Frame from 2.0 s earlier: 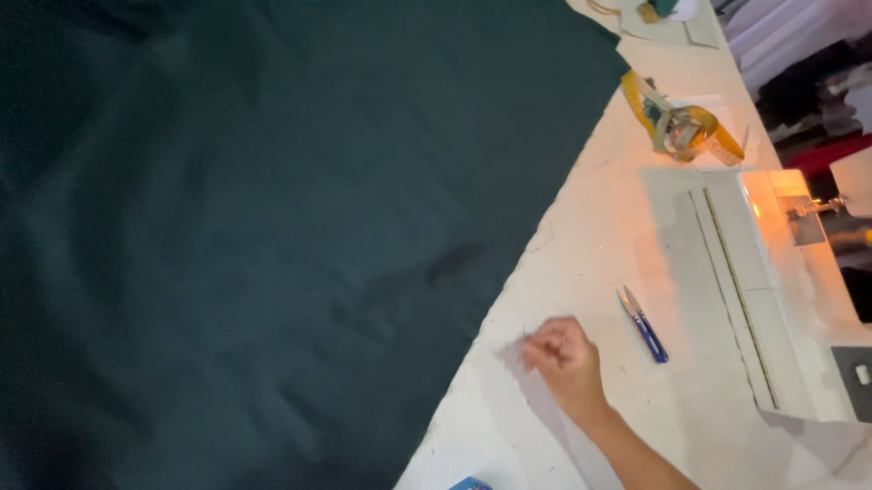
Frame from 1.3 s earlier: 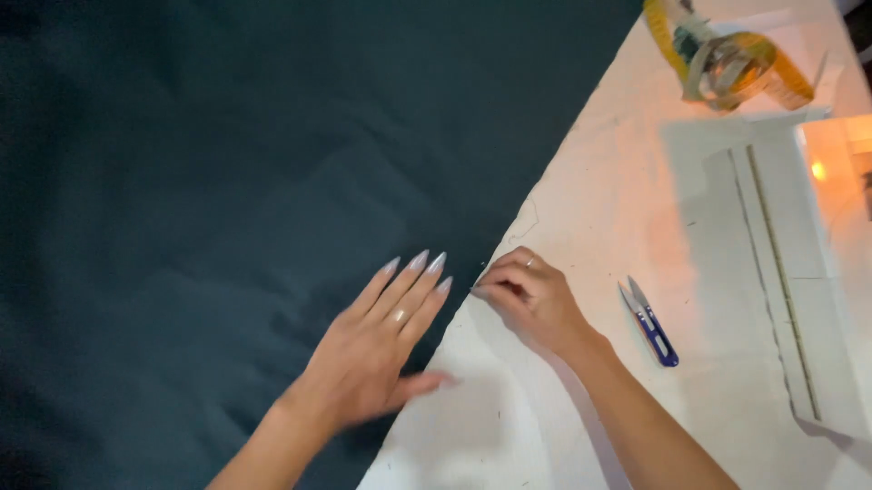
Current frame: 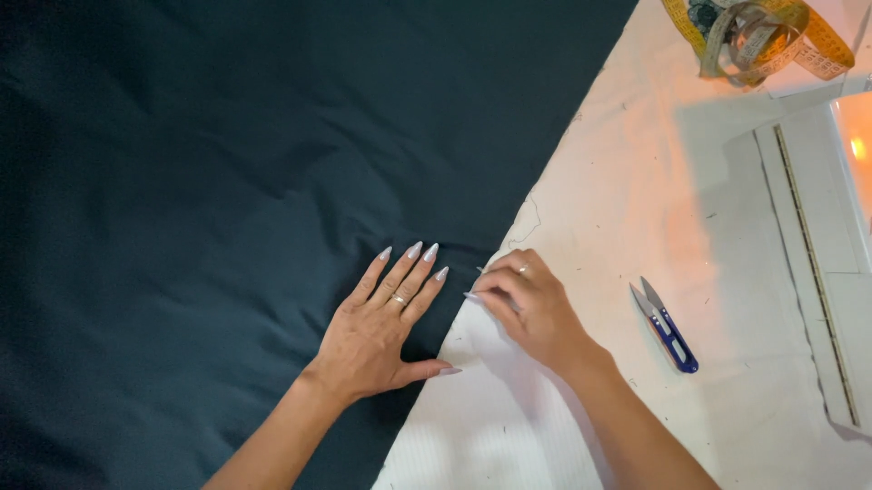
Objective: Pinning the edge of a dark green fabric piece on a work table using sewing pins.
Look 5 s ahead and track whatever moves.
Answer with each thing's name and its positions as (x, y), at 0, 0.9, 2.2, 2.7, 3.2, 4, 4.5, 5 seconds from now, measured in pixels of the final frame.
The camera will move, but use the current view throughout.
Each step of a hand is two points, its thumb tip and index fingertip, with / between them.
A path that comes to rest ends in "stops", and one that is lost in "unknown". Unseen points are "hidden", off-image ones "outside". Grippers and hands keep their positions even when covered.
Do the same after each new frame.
dark green fabric piece: (259, 218) (270, 197) (302, 90) (303, 89) (316, 81) (332, 75) (341, 74) (347, 82)
sewing pin: (481, 271) (517, 206) outside outside outside hidden hidden hidden
right hand: (480, 295)/(480, 291) (504, 239)/(517, 219) outside outside outside outside outside outside

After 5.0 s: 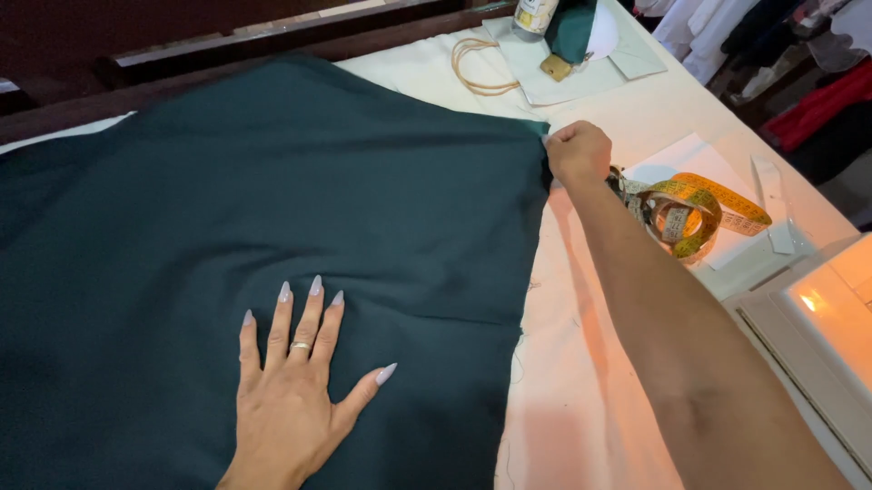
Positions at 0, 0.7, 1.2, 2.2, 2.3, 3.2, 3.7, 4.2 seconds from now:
dark green fabric piece: (279, 299) (277, 282) (281, 271) outside stops
left hand: (386, 373)/(337, 297) (371, 365)/(313, 292) (462, 379)/(433, 306) outside outside outside unknown
right hand: (551, 138)/(551, 154) (536, 129)/(542, 136) (530, 122)/(544, 142) (458, 485)/(446, 441) outside outside outside unknown

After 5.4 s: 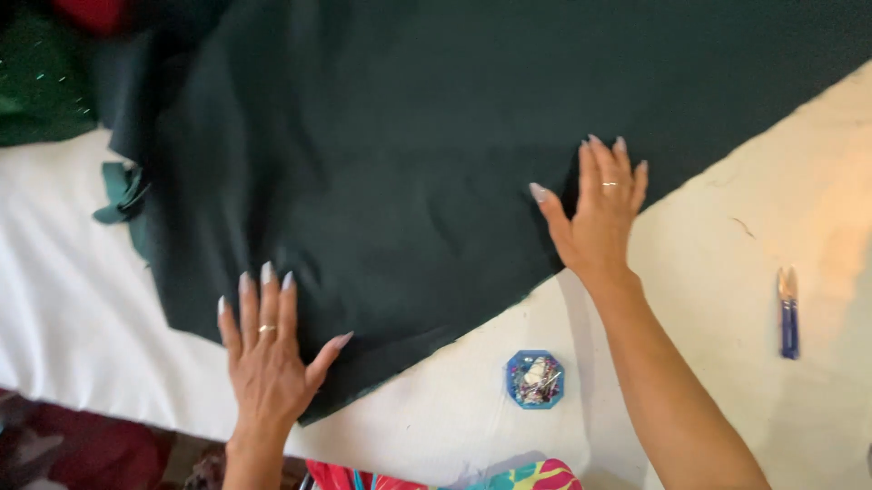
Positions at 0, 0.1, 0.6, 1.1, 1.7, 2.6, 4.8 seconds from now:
dark green fabric piece: (409, 143) (409, 143) (412, 144) (439, 98) (439, 98) (439, 98) outside
left hand: (347, 337)/(288, 279) (344, 340)/(283, 284) (356, 356)/(288, 296) (287, 318)/(289, 302) (545, 265)/(539, 204) (552, 190)/(541, 105) unknown
right hand: (542, 188)/(584, 146) (534, 189)/(581, 144) (535, 185)/(581, 139) (552, 183)/(599, 138) (598, 181)/(625, 144) outside outside

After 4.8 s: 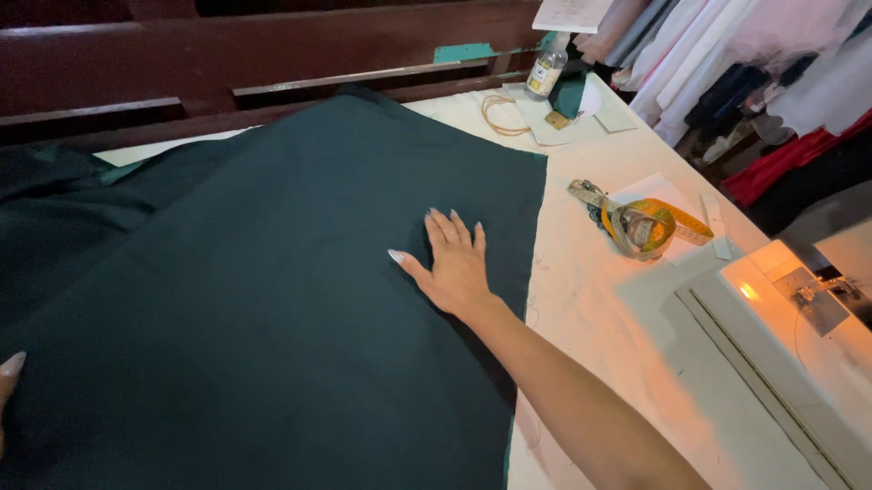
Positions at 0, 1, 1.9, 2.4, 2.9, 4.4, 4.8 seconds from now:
dark green fabric piece: (272, 313) outside outside outside outside hidden hidden
right hand: (397, 253)/(427, 218) outside/(511, 487) outside outside outside outside outside

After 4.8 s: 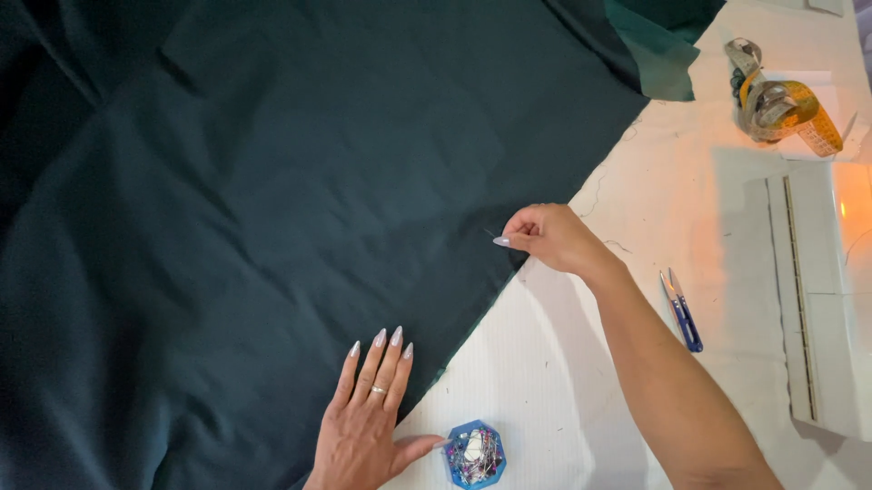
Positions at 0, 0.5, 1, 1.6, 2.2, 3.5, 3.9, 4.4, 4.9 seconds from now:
sewing pin: (493, 235) (519, 255) (543, 319) (543, 331) (532, 342) (480, 389) (453, 399) (443, 384) (440, 385)
left hand: (453, 444)/(413, 349) (445, 452)/(414, 357) (440, 446)/(421, 362) (445, 438)/(424, 363) (442, 439)/(426, 363) (416, 461)/(388, 398) (445, 440)/(428, 373) (446, 446)/(432, 377) (446, 444)/(433, 380)
right hand: (506, 240)/(503, 241) (518, 269)/(527, 273) (550, 325)/(541, 315) (551, 337)/(541, 334) (539, 347)/(544, 334) (507, 390)/(491, 379) (480, 396)/(460, 387) (463, 389)/(457, 379) (458, 390)/(452, 379)

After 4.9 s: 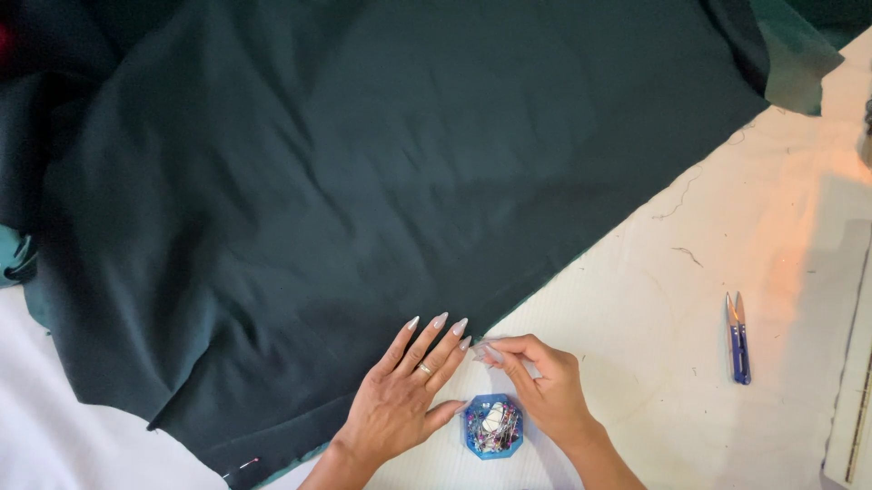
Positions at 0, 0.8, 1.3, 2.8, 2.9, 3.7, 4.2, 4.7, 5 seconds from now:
dark green fabric piece: (361, 197) (361, 197) (361, 197) (371, 188) (372, 187) (376, 197) (380, 196) (384, 187) (382, 184)
left hand: (473, 407)/(472, 342) (472, 408)/(471, 343) (472, 410)/(470, 346) (469, 406)/(461, 347) (467, 410)/(461, 357) (372, 457)/(377, 433) (391, 414)/(400, 400) (438, 343)/(445, 343) (440, 346)/(447, 345)

